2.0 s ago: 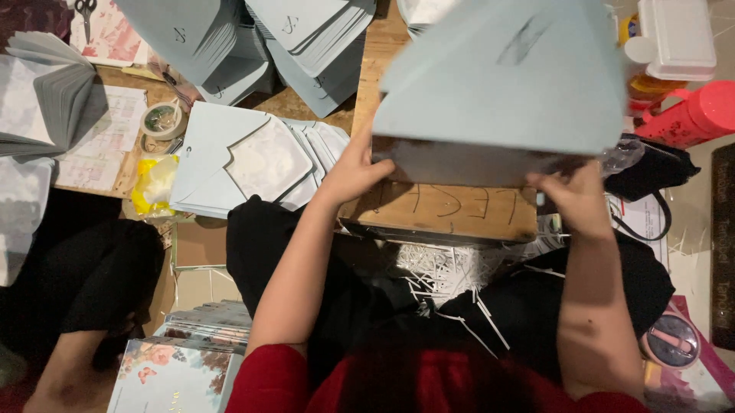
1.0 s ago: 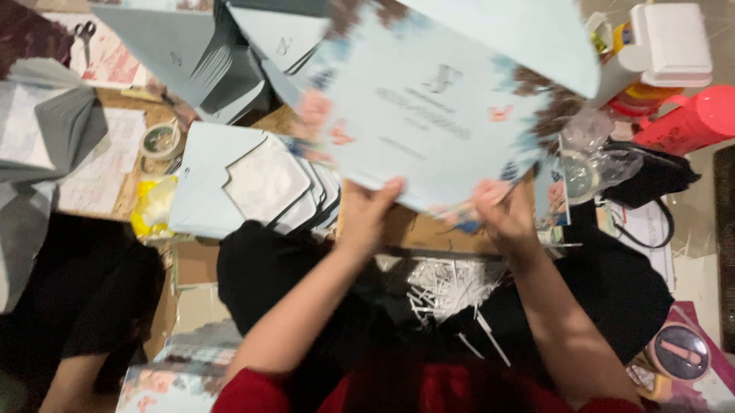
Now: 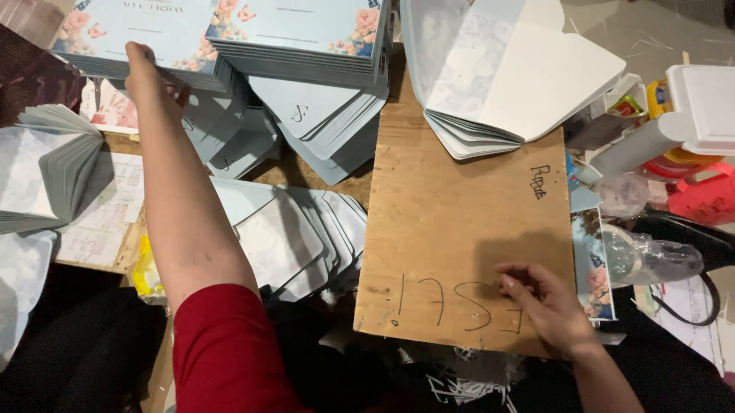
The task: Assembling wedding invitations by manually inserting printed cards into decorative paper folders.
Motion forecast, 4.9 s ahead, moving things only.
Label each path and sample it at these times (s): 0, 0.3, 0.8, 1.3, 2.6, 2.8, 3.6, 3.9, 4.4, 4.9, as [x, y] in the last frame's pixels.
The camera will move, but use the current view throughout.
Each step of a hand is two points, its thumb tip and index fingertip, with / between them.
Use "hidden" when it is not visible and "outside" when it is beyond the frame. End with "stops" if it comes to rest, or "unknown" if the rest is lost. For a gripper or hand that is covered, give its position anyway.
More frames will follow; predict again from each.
stack of light blue floral wedding envelopes: [276, 237] [276, 237] [261, 237] [283, 242] [249, 281] [432, 279] [521, 238] [507, 227] [489, 222] [502, 232]
left hand: [145, 53]/[154, 69] [106, 37]/[96, 84] [238, 251]/[196, 248] [245, 245]/[206, 220] [226, 354]/[162, 329] [402, 337]/[439, 334] [398, 306]/[357, 218] [408, 306]/[381, 231] [400, 289]/[393, 229] [385, 287]/[409, 266]
right hand: [506, 284]/[499, 271] [502, 291]/[493, 277] [489, 295]/[482, 279] [490, 293]/[482, 280] [496, 325]/[479, 310] [618, 346]/[527, 269] [566, 326]/[601, 300] [543, 300]/[545, 281] [520, 298]/[553, 260] [627, 296]/[711, 287]

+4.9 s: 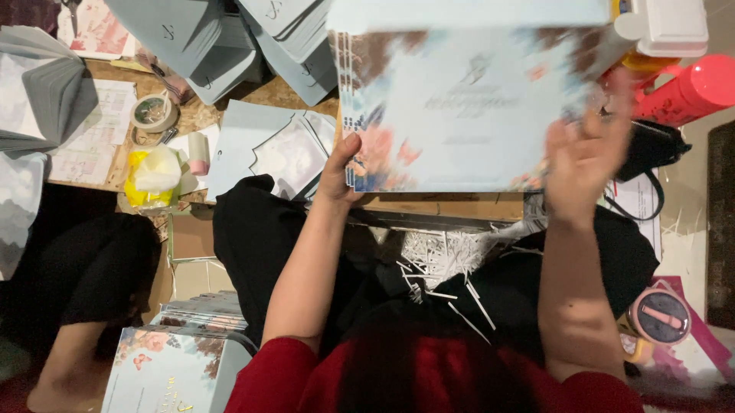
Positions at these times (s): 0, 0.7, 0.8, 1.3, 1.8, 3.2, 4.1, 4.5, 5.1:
stack of light blue floral wedding envelopes: [465, 92] [435, 96] [445, 98] [396, 90] [432, 105] [418, 87] [417, 85] [453, 101] [259, 68]
left hand: [356, 139]/[380, 128] [338, 137]/[341, 125] [344, 141]/[345, 102] [301, 124]/[312, 135] [333, 133]/[325, 96] [337, 126]/[313, 93] [331, 121]/[317, 94] [338, 123]/[329, 100] [231, 118]/[236, 106]
right hand: [566, 119]/[630, 83] [688, 122]/[721, 121] [611, 121]/[669, 113] [666, 112]/[683, 112] [537, 126]/[562, 86] [668, 113]/[698, 113] [667, 116]/[714, 131] [605, 111]/[685, 115] [613, 107]/[697, 104]

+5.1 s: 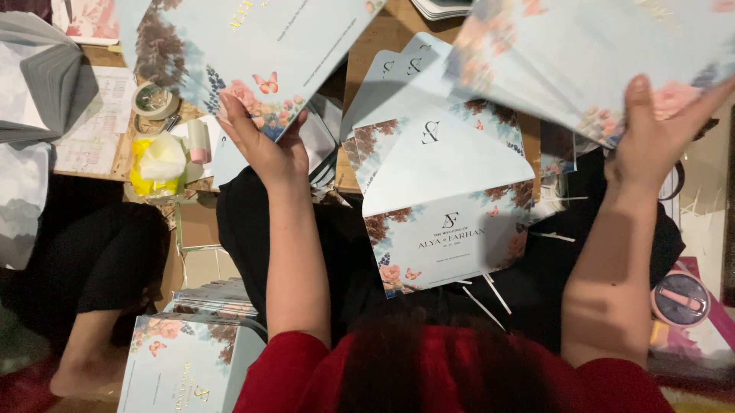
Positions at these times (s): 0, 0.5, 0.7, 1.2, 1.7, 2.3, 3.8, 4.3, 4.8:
stack of light blue floral wedding envelopes: [258, 46] [460, 78] [462, 77] [454, 77] [444, 71] [457, 81] [464, 117] [459, 126] [474, 119]
left hand: [232, 100]/[236, 88] [352, 113]/[320, 86] [355, 112]/[333, 81] [354, 110]/[332, 78] [349, 114]/[322, 77] [367, 116]/[327, 86] [370, 152]/[347, 148] [359, 133]/[354, 124] [385, 150]/[332, 79]
right hand: [636, 78]/[730, 71] [530, 151]/[535, 103] [559, 124]/[555, 97] [717, 104]/[713, 124] [700, 98]/[724, 124] [640, 102]/[707, 93] [661, 111]/[662, 74] [527, 150]/[550, 100] [547, 143]/[656, 58]

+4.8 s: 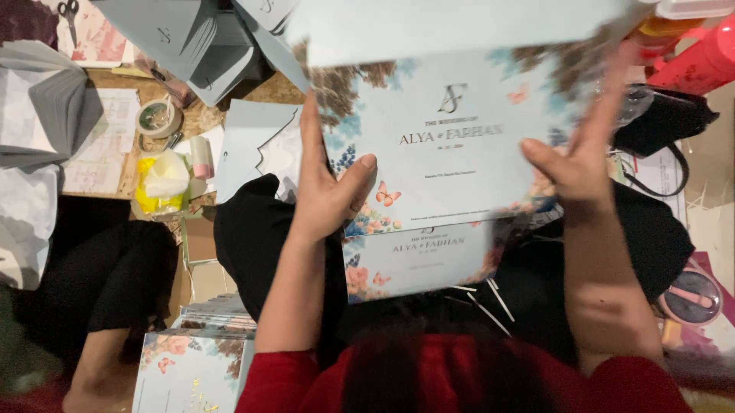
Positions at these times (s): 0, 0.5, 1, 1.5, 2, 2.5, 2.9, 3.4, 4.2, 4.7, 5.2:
stack of light blue floral wedding envelopes: [454, 120] [460, 95] [486, 94] [491, 84] [479, 83] [483, 95] [454, 196] [346, 110] outside outside outside
left hand: [369, 155]/[314, 89] [371, 126]/[349, 76] [378, 131]/[344, 54] [396, 131]/[364, 59] [385, 145]/[361, 94] [371, 128]/[382, 96] [346, 131]/[368, 128] [187, 125]/[176, 87] outside outside outside
right hand: [526, 141]/[629, 53] [522, 150]/[546, 80] [525, 159]/[563, 92] [523, 148]/[535, 150] [515, 154]/[518, 174] [551, 134]/[569, 139] [551, 191]/[537, 168] [595, 78]/[590, 61] [525, 94]/[520, 89] stops

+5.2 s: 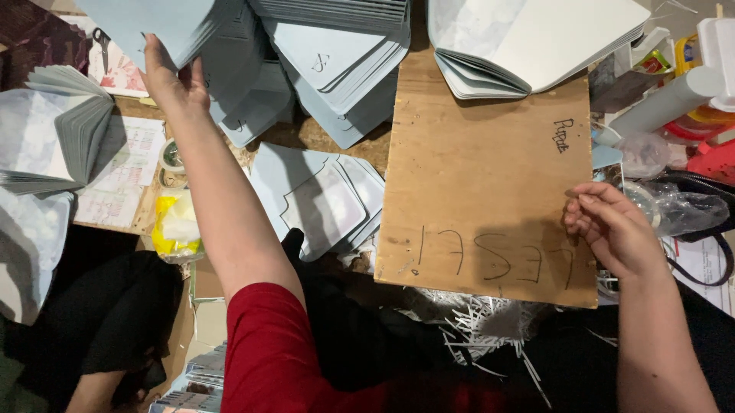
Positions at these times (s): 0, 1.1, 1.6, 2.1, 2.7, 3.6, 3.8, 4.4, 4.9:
stack of light blue floral wedding envelopes: [161, 23] [167, 65] stops
stack of light blue floral wedding envelopes: [312, 197] [312, 197] [309, 197] [323, 205] [326, 199] [402, 169] [494, 188] [572, 140] [532, 156]
left hand: [148, 38]/[150, 44] [134, 65]/[143, 63] [267, 170]/[241, 180] [298, 194]/[273, 189] [309, 193]/[303, 186] [370, 217]/[396, 157] [496, 248]/[523, 222] [443, 166]/[404, 101] [439, 179]/[437, 140]
right hand: [581, 201]/[574, 192] [577, 194]/[572, 186] [564, 189]/[561, 181] [563, 191]/[559, 183] [561, 190]/[557, 184] [563, 198]/[545, 192] [593, 193]/[549, 170] [607, 212]/[670, 169] [585, 187]/[605, 159]

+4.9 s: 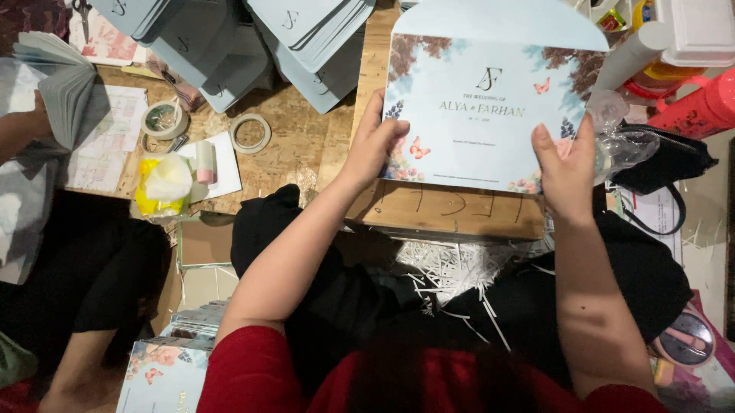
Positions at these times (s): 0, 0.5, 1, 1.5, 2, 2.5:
stack of light blue floral wedding envelopes: [488, 98] [510, 90] [494, 96] [490, 98] [484, 97] [493, 92]
left hand: [401, 123]/[400, 87] [377, 101]/[382, 91] [376, 101]/[387, 84] [380, 110]/[385, 90] [379, 109]/[384, 92] [369, 106]/[383, 93]
right hand: [537, 125]/[555, 97] [590, 124]/[636, 94] [556, 129]/[591, 109] [547, 131]/[624, 93] [539, 136]/[617, 109] [600, 122]/[642, 97]

